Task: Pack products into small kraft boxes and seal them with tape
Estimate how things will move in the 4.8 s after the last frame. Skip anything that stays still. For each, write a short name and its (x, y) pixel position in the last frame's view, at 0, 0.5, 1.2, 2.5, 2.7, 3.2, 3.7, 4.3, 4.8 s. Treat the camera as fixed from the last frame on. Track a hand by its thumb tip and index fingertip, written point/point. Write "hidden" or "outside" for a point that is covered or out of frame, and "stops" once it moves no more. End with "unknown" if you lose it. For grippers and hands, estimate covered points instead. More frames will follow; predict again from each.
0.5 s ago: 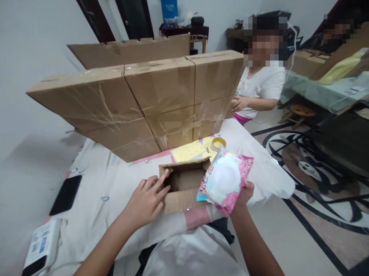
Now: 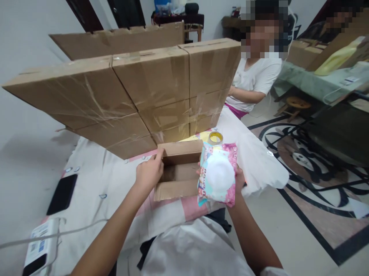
small kraft box: (179, 172) (174, 176) (158, 189) (158, 189) (158, 189) (174, 177) (178, 173) (177, 177) (178, 177)
pink and teal wet wipes pack: hidden hidden (182, 172) (164, 172) (167, 173) (177, 162) (177, 169) (172, 171) (177, 173)
left hand: (160, 163)/(161, 151) (154, 161)/(146, 149) (173, 176)/(162, 164) (191, 216)/(182, 184) (263, 248)/(264, 223) (176, 185)/(177, 184) (172, 188)/(178, 185) (171, 193)/(172, 183) unknown

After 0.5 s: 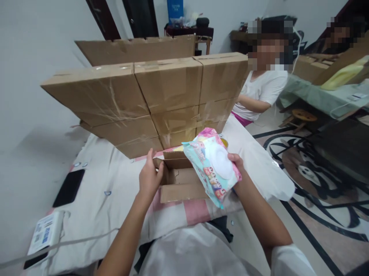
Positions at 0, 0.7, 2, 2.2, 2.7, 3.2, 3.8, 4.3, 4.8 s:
small kraft box: (180, 178) (166, 188) (166, 188) (166, 188) (181, 179) (184, 175) (183, 179) (184, 179) (183, 182)
pink and teal wet wipes pack: hidden (189, 174) (173, 173) (175, 174) (184, 164) (182, 172) (178, 173) (182, 176) (182, 176)
left hand: (162, 162)/(154, 150) (181, 178)/(169, 165) (206, 211)/(199, 181) (274, 247)/(275, 224) (182, 186)/(183, 186) (177, 190)/(183, 187) (176, 195)/(178, 185) unknown

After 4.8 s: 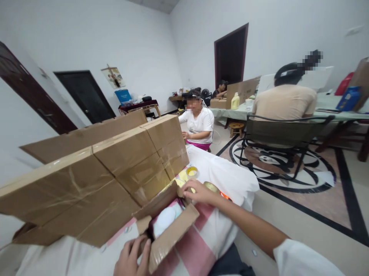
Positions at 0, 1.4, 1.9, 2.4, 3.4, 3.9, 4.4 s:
small kraft box: (166, 228) (163, 231) (167, 229) (170, 234) (165, 230) (168, 231) (172, 233)
orange and blue tape dispenser: (217, 192) (217, 192) (217, 192) (217, 192) (215, 197) (212, 207) (202, 212)
left hand: (148, 246)/(149, 239) (149, 258)/(129, 245) unknown
right hand: (185, 194)/(183, 192) (176, 205)/(175, 202) (179, 194)/(174, 193) (192, 203)/(182, 193) (206, 186)/(208, 180) (203, 200)/(201, 198) (209, 210)/(195, 198)

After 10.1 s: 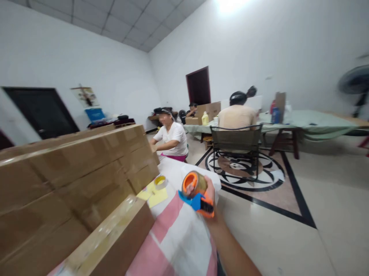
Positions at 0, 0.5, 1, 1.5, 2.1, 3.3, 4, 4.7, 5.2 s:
small kraft box: (112, 242) (112, 242) (112, 242) (112, 242) (116, 236) (117, 234) (111, 241) (95, 260) (93, 261)
orange and blue tape dispenser: (196, 194) (170, 199) stops
right hand: (200, 177)/(190, 186) (163, 186)/(166, 185) outside (123, 206)/(128, 204) (126, 200)/(127, 198) (131, 203)/(133, 191) (148, 174)/(149, 175) (165, 171)/(164, 172) (160, 174)/(161, 174)

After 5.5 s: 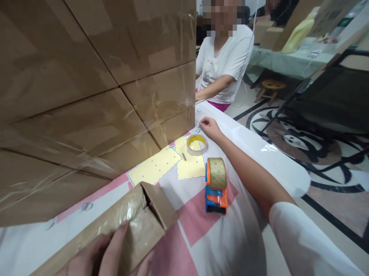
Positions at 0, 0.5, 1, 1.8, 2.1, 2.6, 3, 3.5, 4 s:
small kraft box: (89, 275) (89, 274) outside outside outside (91, 275) outside outside outside
right hand: (200, 124)/(199, 125) (186, 185)/(186, 188) (165, 250)/(163, 260) (163, 243)/(160, 247) (161, 249)/(160, 254) (156, 264)/(162, 256) (155, 269)/(162, 241) (159, 266)/(151, 247) outside/(151, 275)

